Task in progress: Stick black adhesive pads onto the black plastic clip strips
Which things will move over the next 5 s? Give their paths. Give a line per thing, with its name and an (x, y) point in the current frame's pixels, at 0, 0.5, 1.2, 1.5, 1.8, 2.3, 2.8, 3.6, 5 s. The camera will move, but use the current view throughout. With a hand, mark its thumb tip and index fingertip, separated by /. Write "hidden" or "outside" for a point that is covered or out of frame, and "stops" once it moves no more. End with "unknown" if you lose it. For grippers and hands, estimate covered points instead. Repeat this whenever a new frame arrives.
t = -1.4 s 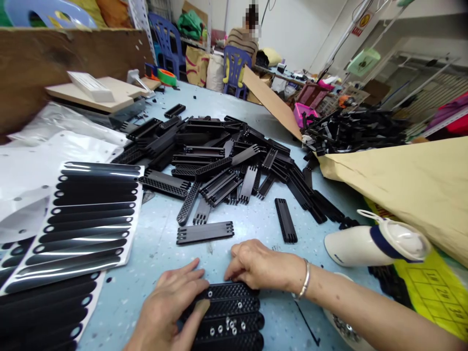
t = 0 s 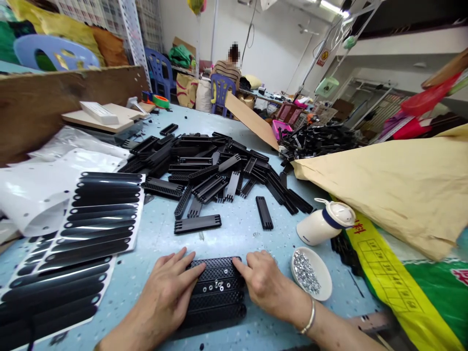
left hand: (190, 278)/(206, 265) (190, 278)/(205, 265) (174, 286)/(195, 269) (174, 286)/(192, 266) (174, 288)/(195, 267) (177, 285)/(197, 266) (185, 296)/(218, 277) (151, 308)/(190, 280) (148, 319)/(187, 281)
right hand: (250, 273)/(233, 263) (251, 269)/(237, 266) (253, 278)/(234, 265) (253, 278)/(234, 264) (252, 278)/(234, 265) (247, 276)/(231, 267) (248, 283)/(228, 271) (259, 288)/(236, 274) (260, 292)/(235, 274)

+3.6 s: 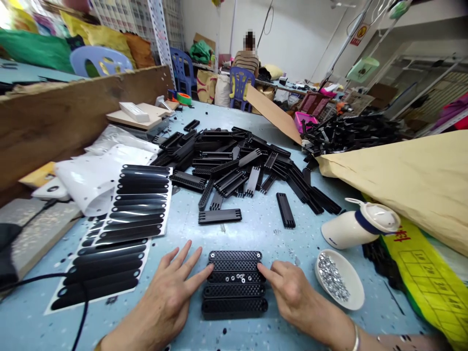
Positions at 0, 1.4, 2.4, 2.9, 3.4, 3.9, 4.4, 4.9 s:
left hand: (181, 286)/(213, 266) (178, 295)/(210, 267) (184, 285)/(214, 265) (187, 287)/(214, 265) (189, 287)/(215, 271) (199, 299)/(231, 281) (181, 300)/(215, 280) (185, 296)/(215, 278)
right hand: (281, 284)/(256, 267) (281, 287)/(256, 266) (281, 285)/(258, 268) (281, 286)/(257, 268) (275, 302)/(249, 279) (283, 300)/(258, 277) stops

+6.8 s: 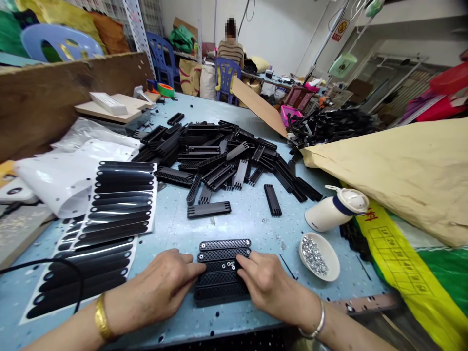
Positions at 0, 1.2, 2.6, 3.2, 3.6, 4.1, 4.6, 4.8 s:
left hand: (192, 275)/(209, 273) (193, 300)/(223, 282) (184, 301)/(221, 277) (159, 308)/(202, 282) (185, 299)/(218, 274) (190, 315)/(225, 289) (188, 322)/(226, 294) (187, 319)/(222, 292)
right hand: (245, 271)/(237, 265) (271, 292)/(243, 271) (276, 292)/(252, 276) (276, 305)/(250, 279) (259, 291)/(242, 274) (268, 305)/(244, 286) (271, 317)/(242, 290) (280, 315)/(252, 288)

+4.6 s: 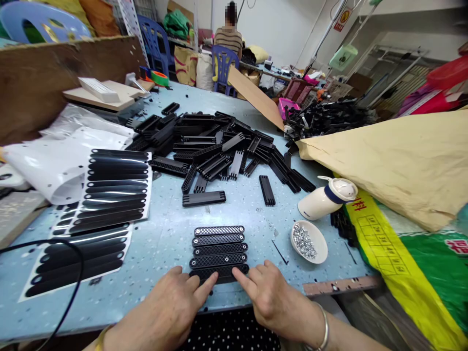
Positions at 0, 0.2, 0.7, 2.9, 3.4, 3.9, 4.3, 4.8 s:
white backing sheet of black adhesive pads: (116, 189) (116, 189) (116, 189) (116, 189) (116, 189) (116, 189) (108, 214) (90, 263)
right hand: (260, 294)/(234, 271) (269, 293)/(243, 270) (268, 298)/(243, 269) (314, 248)/(302, 243) (289, 253)/(283, 249) unknown

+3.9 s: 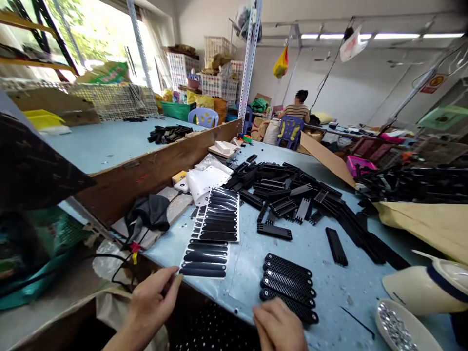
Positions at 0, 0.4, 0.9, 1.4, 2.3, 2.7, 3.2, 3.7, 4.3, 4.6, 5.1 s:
white backing sheet of black adhesive pads: (221, 214) (218, 215) (215, 240) (233, 235) (221, 240) (224, 258) (223, 267) (228, 256) (227, 263) (221, 263) (222, 251)
black adhesive pad: hidden hidden hidden hidden (219, 274) (198, 328) (201, 341) (205, 326) (217, 327) (202, 321) (206, 300)
left hand: (183, 274)/(183, 268) (216, 255)/(216, 254) (187, 259)/(196, 253) (205, 236)/(199, 219) (210, 264)/(209, 263) (198, 317)/(201, 316) (191, 334)/(200, 338) (200, 319)/(205, 325) (198, 315)/(194, 321) outside/(211, 336) (216, 330)/(225, 318)

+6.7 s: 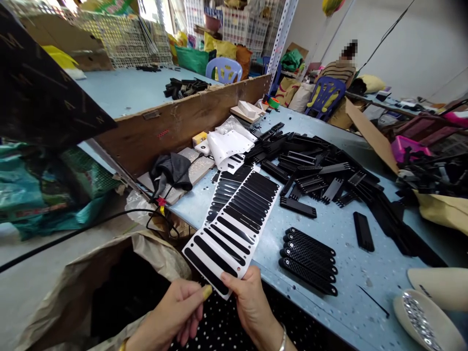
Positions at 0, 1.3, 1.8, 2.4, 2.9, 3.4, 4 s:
white backing sheet of black adhesive pads: (234, 229) (234, 215) stops
black adhesive pad: (205, 271) hidden (287, 285) (369, 286) (330, 279) (306, 268) (298, 263)
black plastic clip strip: (308, 279) (308, 279) (308, 279) (308, 279) (304, 269) (296, 268) (291, 268)
right hand: (222, 274)/(222, 262) (265, 272)/(254, 290) (297, 284)/(274, 277) (368, 290)/(357, 277) (346, 292)/(333, 280) (323, 280)/(311, 269) (317, 278)/(306, 269)

